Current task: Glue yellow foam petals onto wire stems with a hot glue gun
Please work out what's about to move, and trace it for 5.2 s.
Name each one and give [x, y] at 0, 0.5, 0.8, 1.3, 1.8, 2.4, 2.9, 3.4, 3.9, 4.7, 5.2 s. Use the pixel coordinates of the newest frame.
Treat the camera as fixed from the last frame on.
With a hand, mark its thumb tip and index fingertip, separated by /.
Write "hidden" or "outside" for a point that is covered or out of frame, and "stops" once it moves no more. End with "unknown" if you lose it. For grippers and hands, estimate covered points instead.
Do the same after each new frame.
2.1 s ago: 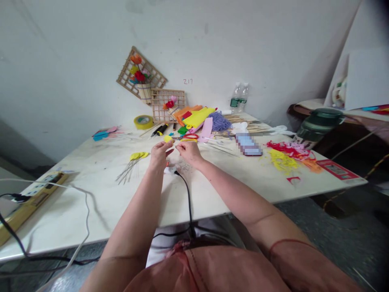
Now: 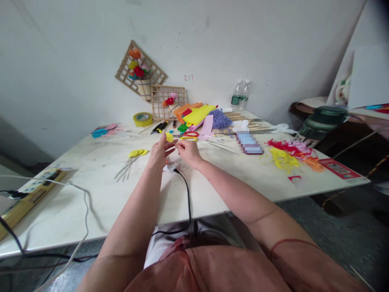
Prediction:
left hand: [165, 133]/[171, 140] [168, 136]/[169, 139] [165, 134]/[167, 138] [156, 131]/[164, 137] [172, 135]/[171, 140] [165, 134]/[169, 137] [164, 133]/[168, 137] [172, 137]/[171, 141] [171, 137]/[170, 142] [172, 138]/[170, 143] [174, 140]/[170, 145]

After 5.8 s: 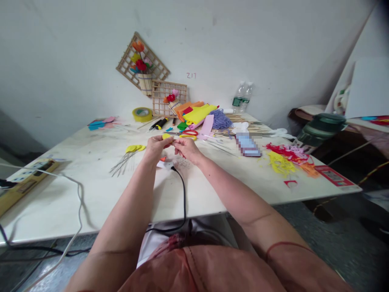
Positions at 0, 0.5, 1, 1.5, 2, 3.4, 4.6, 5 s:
left hand: [174, 138]/[173, 140] [173, 140]/[171, 143] [168, 130]/[173, 139] [170, 134]/[171, 140] [169, 133]/[170, 137] [168, 133]/[169, 140] [171, 136]/[170, 141] [173, 139]/[170, 142]

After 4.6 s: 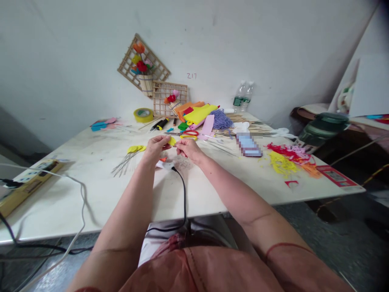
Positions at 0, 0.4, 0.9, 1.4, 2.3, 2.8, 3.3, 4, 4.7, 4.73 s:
wire stem with yellow foam petal: [173, 143] [173, 144] [173, 146] [167, 138] [163, 137] [164, 139] [165, 138] [176, 129] [168, 131] [169, 131]
left hand: [171, 137]/[170, 141] [173, 139]/[170, 143] [173, 140]/[169, 144] [151, 127]/[158, 134] [166, 135]/[165, 138] [161, 133]/[161, 137] [161, 130]/[164, 137] [193, 148]/[189, 153] [174, 135]/[172, 143] [175, 135]/[172, 144]
right hand: [175, 145]/[176, 148] [175, 146]/[176, 150] [175, 147]/[174, 150] [178, 146]/[179, 149] [175, 148]/[177, 150] [173, 149]/[176, 151] [174, 147]/[176, 150] [182, 142]/[183, 144] [176, 140]/[177, 144] [177, 140]/[178, 144]

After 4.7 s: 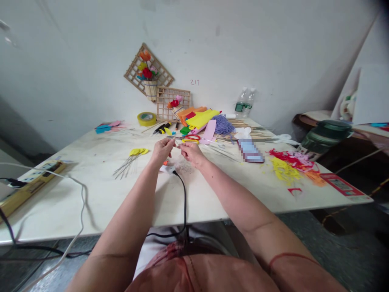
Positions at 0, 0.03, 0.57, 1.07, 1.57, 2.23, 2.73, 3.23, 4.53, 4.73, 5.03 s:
wire stem with yellow foam petal: [171, 135] [172, 135] [182, 131] [184, 131] [170, 145] [183, 134] hidden hidden hidden hidden hidden
left hand: [176, 138]/[175, 147] [178, 139]/[174, 148] [150, 131]/[152, 137] [150, 132]/[149, 140] [144, 130]/[146, 139] [191, 162]/[186, 161] [195, 164]/[184, 172] [165, 132]/[165, 140] [178, 136]/[182, 143] [177, 135]/[186, 142] [176, 141]/[177, 142]
right hand: [178, 144]/[179, 148] [179, 144]/[180, 147] [187, 142]/[186, 146] [191, 143]/[190, 145] [184, 150]/[184, 151] [185, 144]/[186, 143] unknown

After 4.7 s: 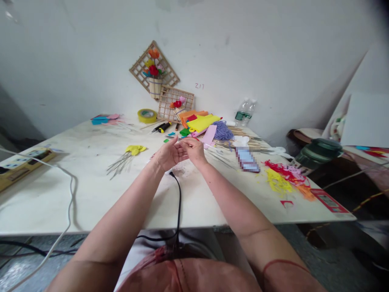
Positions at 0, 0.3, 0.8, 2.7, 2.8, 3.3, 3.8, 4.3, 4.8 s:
white hot glue gun: [167, 170] [167, 170] [167, 170] [167, 170] [167, 170] [167, 170] [167, 170] [167, 170] [154, 166]
bare wire stem: hidden [191, 140] [183, 144] [185, 150] [185, 149] [182, 148] [170, 138] [145, 121] [128, 114]
left hand: [179, 137]/[186, 144] [176, 142]/[177, 143] [183, 144]/[182, 150] [191, 147]/[189, 150] [191, 147]/[189, 150] [189, 146]/[187, 149] [171, 136]/[172, 136] [141, 119]/[143, 120] [131, 113]/[129, 116]
right hand: [180, 142]/[178, 144] [196, 135]/[194, 141] [183, 139]/[181, 141] [218, 145]/[219, 144] [219, 144]/[220, 143] [219, 139]/[218, 139] unknown

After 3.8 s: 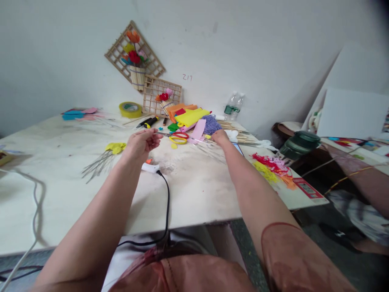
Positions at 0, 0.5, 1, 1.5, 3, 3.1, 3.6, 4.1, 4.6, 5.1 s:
white hot glue gun: [150, 167] [150, 167] [139, 166] [139, 156] [141, 153] stops
large yellow foam sheet: [193, 117] [193, 117] [193, 117] [193, 117] [193, 117] [193, 117] [193, 114] [194, 113] [196, 112] [200, 113]
bare wire stem: [154, 134] [123, 114] [100, 107] [100, 132] [159, 125] [158, 125] [153, 129] [148, 127] [142, 122] [139, 122]
left hand: [156, 132]/[158, 132] [118, 113]/[121, 114] [104, 106]/[103, 109] [107, 133]/[102, 134] [163, 120]/[164, 124] [162, 119]/[164, 124] [159, 117]/[160, 124] [154, 115]/[155, 121] [145, 110]/[147, 114] [143, 110]/[143, 112]

